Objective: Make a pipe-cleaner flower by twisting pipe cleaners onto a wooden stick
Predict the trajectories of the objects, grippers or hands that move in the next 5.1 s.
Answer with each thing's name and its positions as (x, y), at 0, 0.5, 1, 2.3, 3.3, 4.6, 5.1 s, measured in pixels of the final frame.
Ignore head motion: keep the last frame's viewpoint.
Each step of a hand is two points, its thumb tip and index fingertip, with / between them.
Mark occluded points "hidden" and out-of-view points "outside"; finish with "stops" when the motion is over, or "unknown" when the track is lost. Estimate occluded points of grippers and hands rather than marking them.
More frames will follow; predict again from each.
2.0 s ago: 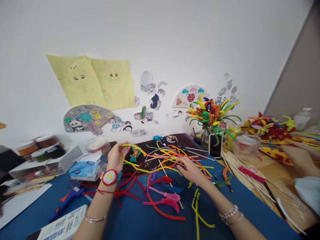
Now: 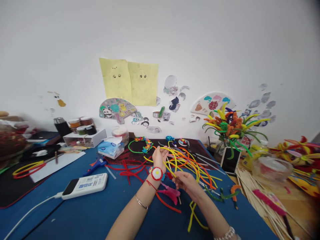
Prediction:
yellow pipe cleaner: (169, 165) (165, 164) (166, 159) (165, 167) (166, 167) (166, 161) (165, 161)
right hand: (175, 173)/(173, 177) (170, 181)/(169, 185) (174, 175)/(174, 179) (169, 179)/(167, 184) (168, 180)/(166, 186) (171, 176)/(168, 180) (171, 175)/(168, 181)

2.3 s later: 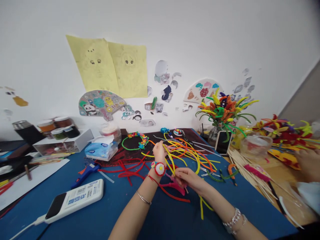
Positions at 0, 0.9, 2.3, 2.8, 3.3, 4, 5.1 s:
yellow pipe cleaner: (170, 161) (171, 160) (170, 155) (169, 155) (169, 154) (180, 153) (183, 157)
green pipe-cleaner flower wreath: (135, 141) (135, 141) (135, 141) (135, 141) (135, 141) (132, 130) hidden
left hand: (163, 141)/(164, 144) (163, 145)/(164, 149) (160, 139)/(161, 142) (159, 138)/(161, 140) (156, 141)/(158, 143) (118, 128)/(118, 128) (105, 119)/(105, 111)
right hand: (176, 173)/(174, 179) (175, 174)/(174, 181) (177, 170)/(174, 173) (177, 168)/(174, 175) (178, 168)/(176, 176) (180, 165)/(182, 173) unknown

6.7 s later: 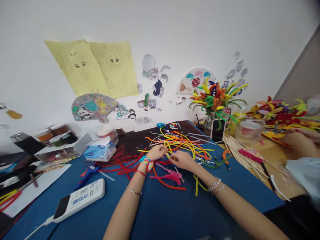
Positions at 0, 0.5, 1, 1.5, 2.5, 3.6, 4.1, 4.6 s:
yellow pipe cleaner: (167, 152) (167, 148) (163, 144) (162, 147) (163, 152) (164, 154) (165, 154) (161, 154)
left hand: (167, 151)/(168, 152) (162, 149)/(161, 145) (163, 139)/(164, 142) (161, 139)/(160, 144) (162, 142)/(162, 145) (163, 141)/(164, 145) (164, 140)/(166, 145) (157, 143)/(160, 143)
right hand: (171, 159)/(173, 160) (175, 156)/(173, 156) (172, 151)/(168, 152) (171, 154)/(170, 156) (170, 163)/(167, 162) (169, 165)/(167, 171) stops

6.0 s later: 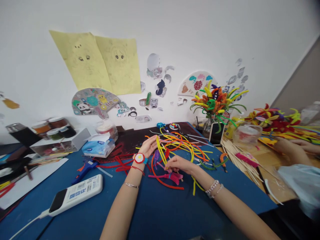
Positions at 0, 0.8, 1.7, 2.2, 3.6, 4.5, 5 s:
yellow pipe cleaner: (162, 151) (161, 152) (162, 152) (161, 153) (163, 150) (163, 144) (163, 145)
left hand: (156, 138)/(157, 136) (156, 138)/(156, 137) (156, 138)/(156, 135) (155, 139)/(156, 136) (158, 137)/(162, 137) (161, 140)/(164, 139) (161, 139)/(163, 139)
right hand: (167, 165)/(166, 171) (167, 165)/(166, 171) (167, 165)/(166, 171) (168, 165)/(166, 170) (167, 162)/(165, 167) (169, 155)/(169, 160) (170, 156)/(167, 150)

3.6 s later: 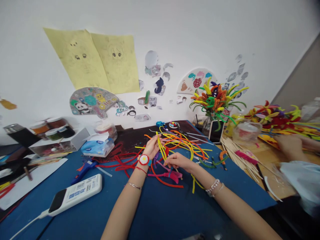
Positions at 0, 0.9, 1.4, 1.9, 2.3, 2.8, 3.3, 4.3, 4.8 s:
yellow pipe cleaner: (162, 149) (162, 143) (162, 144) (166, 144) (162, 146) (160, 149) (160, 153) stops
left hand: (157, 136)/(160, 135) (160, 138)/(163, 138) (160, 138)/(162, 138) (166, 141)/(169, 141) (160, 138)/(161, 138) (157, 139)/(158, 140) (159, 139)/(160, 141) (162, 142)/(163, 143) (161, 140)/(160, 138)
right hand: (166, 161)/(165, 166) (168, 154)/(168, 159) (169, 154)/(166, 149) (169, 158)/(164, 155) (167, 162)/(162, 159) (167, 164)/(161, 161) (165, 163)/(158, 160) (165, 164)/(159, 164) (166, 163)/(159, 164)

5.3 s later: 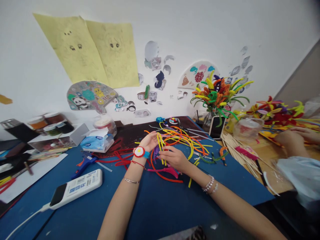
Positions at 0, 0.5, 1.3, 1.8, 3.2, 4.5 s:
left hand: (158, 133)/(157, 133) (162, 134)/(165, 133) (156, 130)/(157, 134) (155, 127)/(156, 132) (158, 132)/(162, 132) (152, 135)/(151, 136)

